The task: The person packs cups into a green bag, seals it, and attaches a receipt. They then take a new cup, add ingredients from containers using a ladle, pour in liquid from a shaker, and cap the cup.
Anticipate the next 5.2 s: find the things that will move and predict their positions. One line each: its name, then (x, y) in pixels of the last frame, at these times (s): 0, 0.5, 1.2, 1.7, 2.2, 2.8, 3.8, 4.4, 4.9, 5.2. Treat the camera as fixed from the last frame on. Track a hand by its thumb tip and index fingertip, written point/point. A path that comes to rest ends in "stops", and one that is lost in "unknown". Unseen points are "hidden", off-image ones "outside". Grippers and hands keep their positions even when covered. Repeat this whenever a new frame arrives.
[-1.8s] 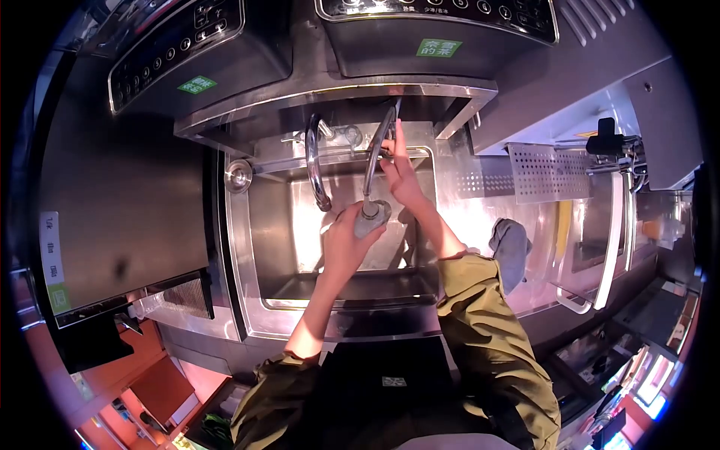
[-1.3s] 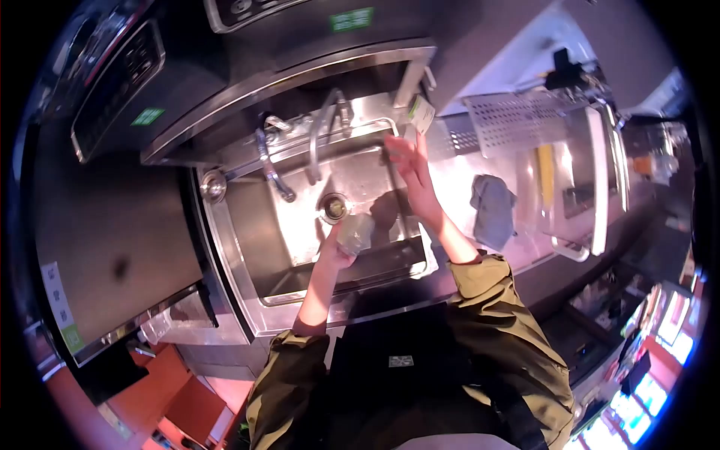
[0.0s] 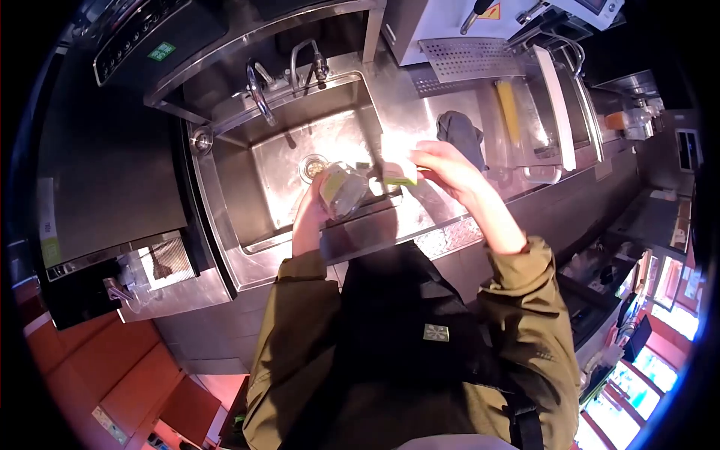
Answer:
small flat clear bottle: (343, 189) (361, 194) (405, 201) (595, 240) (617, 127) (608, 114) stops
white and green sticker label: (398, 161) (369, 191) hidden hidden hidden hidden hidden hidden hidden hidden
clear shaker for amber tea: hidden hidden hidden (624, 118) (624, 118) (624, 118) (669, 179) (630, 180) (635, 177) (637, 175)
clear domed shaker lid: hidden hidden hidden (641, 117) (641, 117) (641, 117) (677, 198) (641, 179) (587, 126) (561, 122)
left hand: (322, 171)/(338, 170) (336, 163)/(343, 178) (402, 187)/(392, 181) (607, 243)/(605, 225) (625, 130)/(620, 116) (631, 119)/(629, 107) (679, 191)/(687, 196) (635, 189)/(635, 181) (587, 116)/(580, 116) (557, 112)/(547, 113)
right hand: (407, 157)/(409, 167) (371, 183)/(382, 185) (430, 188)/(422, 183) (590, 250)/(583, 249) (635, 188)/(632, 185) (620, 124)/(613, 123) (657, 150)/(653, 156) (613, 186)/(605, 185) (620, 178)/(623, 167) (632, 178)/(628, 169)

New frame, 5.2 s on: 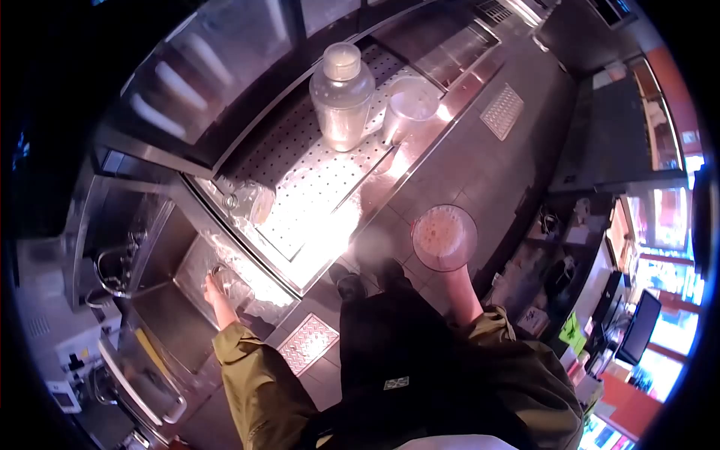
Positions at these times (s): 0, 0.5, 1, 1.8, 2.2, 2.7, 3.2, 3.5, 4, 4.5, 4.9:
clear shaker for amber tea: (443, 237) (440, 225) (506, 162) (511, 130) (450, 166) (377, 173) (379, 165) (372, 167) (363, 165) (360, 165) (364, 160)
labeled plastic cup with dark topping: (408, 110) (408, 110) (408, 110) (458, 179) (305, 230) (321, 219) (320, 214) (314, 215) (308, 217) stops
left hand: (207, 272)/(209, 275) (236, 287)/(235, 286) (436, 141)/(389, 141) (420, 202)/(419, 89) (324, 276)/(275, 203) (326, 246)/(290, 203) (324, 240)/(291, 195) (321, 244)/(284, 197) (320, 242)/(279, 200) stops
right hand: (459, 223)/(433, 214) (459, 212)/(433, 202) (506, 153)/(484, 148) (510, 119)/(492, 115) (453, 137)/(428, 135) (436, 128)/(410, 125) (439, 125)/(419, 120) (433, 124)/(413, 118) (426, 119)/(406, 114) (424, 120)/(405, 117) (431, 115)/(411, 110)

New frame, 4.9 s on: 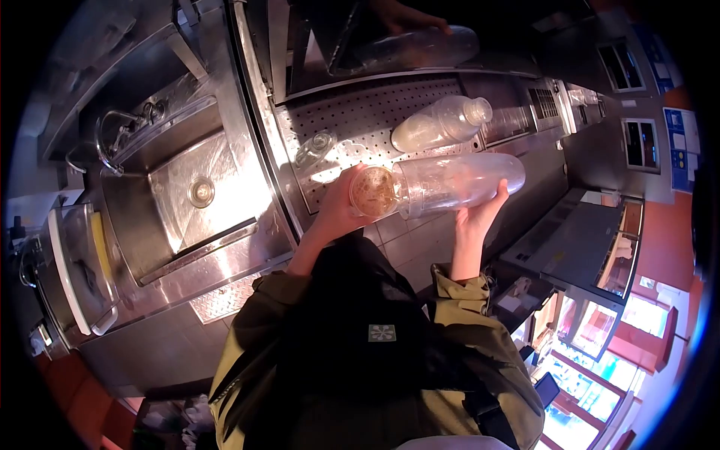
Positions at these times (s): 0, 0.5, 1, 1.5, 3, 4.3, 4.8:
clear shaker for amber tea: (457, 183) (433, 179) (392, 228) (213, 354) outside (229, 209) hidden
labeled plastic cup with dark topping: (374, 191) (371, 195) (302, 313) outside outside hidden hidden
left hand: (377, 217)/(363, 166) (378, 213)/(359, 175) (328, 318)/(299, 303) outside outside (204, 201)/(210, 205) (477, 140)/(466, 99)
right hand: (503, 181)/(485, 165) (460, 184)/(442, 173) (395, 220)/(366, 230) (202, 378)/(198, 379) outside (424, 182)/(399, 181) (444, 144)/(430, 146)

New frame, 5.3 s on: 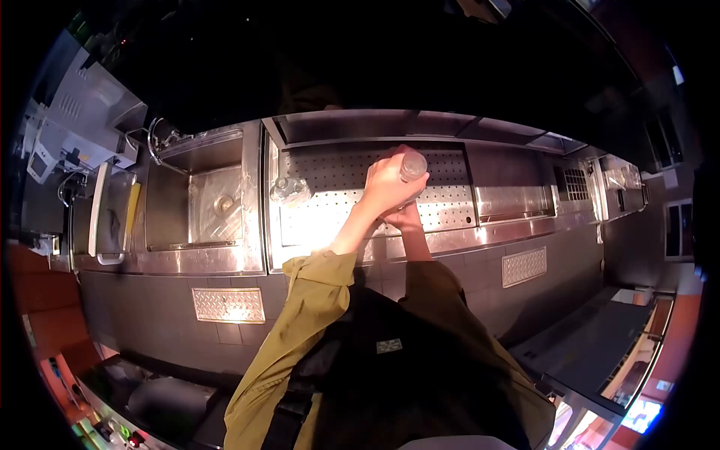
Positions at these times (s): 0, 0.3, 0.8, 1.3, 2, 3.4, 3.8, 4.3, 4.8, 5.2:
clear shaker for pale drink: (402, 183) (405, 192) (452, 306) (396, 289) (378, 245) (344, 193) stops
left hand: (427, 178)/(415, 158) (426, 208)/(423, 178) (415, 399)/(428, 408) (374, 379)/(376, 367) (287, 235)/(275, 224) (304, 188)/(310, 187) (306, 188)/(313, 190) (305, 189)/(310, 190) (305, 189)/(311, 187) (306, 190)/(317, 192)
right hand: (406, 188)/(379, 193) (415, 193)/(389, 194) (493, 263)/(479, 237) (426, 282)/(406, 265) (385, 236)/(366, 228) (380, 198)/(381, 187) (381, 195)/(386, 185) stops

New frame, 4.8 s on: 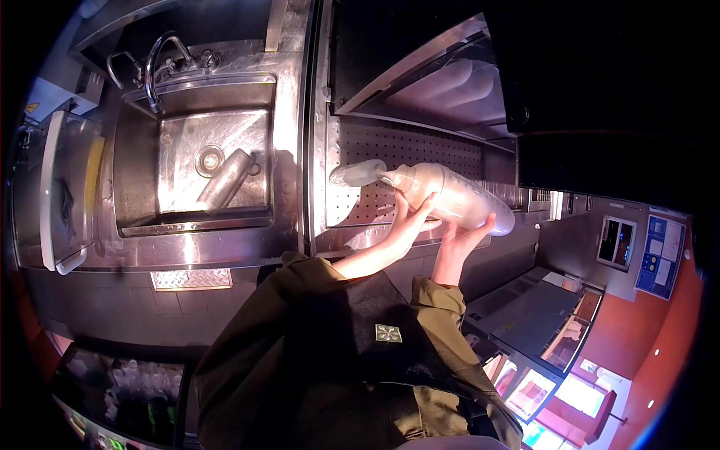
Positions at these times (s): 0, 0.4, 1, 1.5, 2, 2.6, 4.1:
right hand: (495, 215)/(483, 197) (499, 215)/(486, 197) (502, 217)/(490, 200) (504, 218)/(492, 200) (506, 218)/(494, 201) (507, 219)/(496, 200) (512, 217)/(500, 200)

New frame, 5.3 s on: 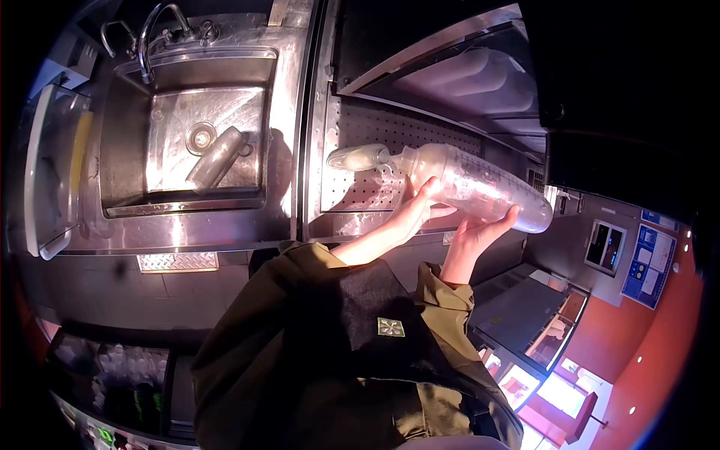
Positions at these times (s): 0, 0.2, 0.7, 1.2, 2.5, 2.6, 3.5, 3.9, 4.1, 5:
small flat clear bottle: (358, 157) (358, 157) (358, 157) (358, 157) (365, 156) (365, 159) outside outside outside outside
clear shaker for pale drink: (477, 186) (477, 183) (477, 178) (477, 177) (182, 151) (187, 154) hidden hidden hidden hidden
left hand: (430, 179)/(422, 170) (427, 174)/(443, 169) (423, 174)/(425, 163) (415, 170)/(439, 168) (150, 134)/(145, 148) (159, 140)/(163, 145) (284, 411)/(296, 410) outside outside outside
right hand: (517, 206)/(512, 191) (517, 204)/(513, 190) (513, 196)/(519, 185) (516, 195)/(521, 176) (336, 158)/(390, 151) (338, 159)/(389, 154) outside outside outside outside

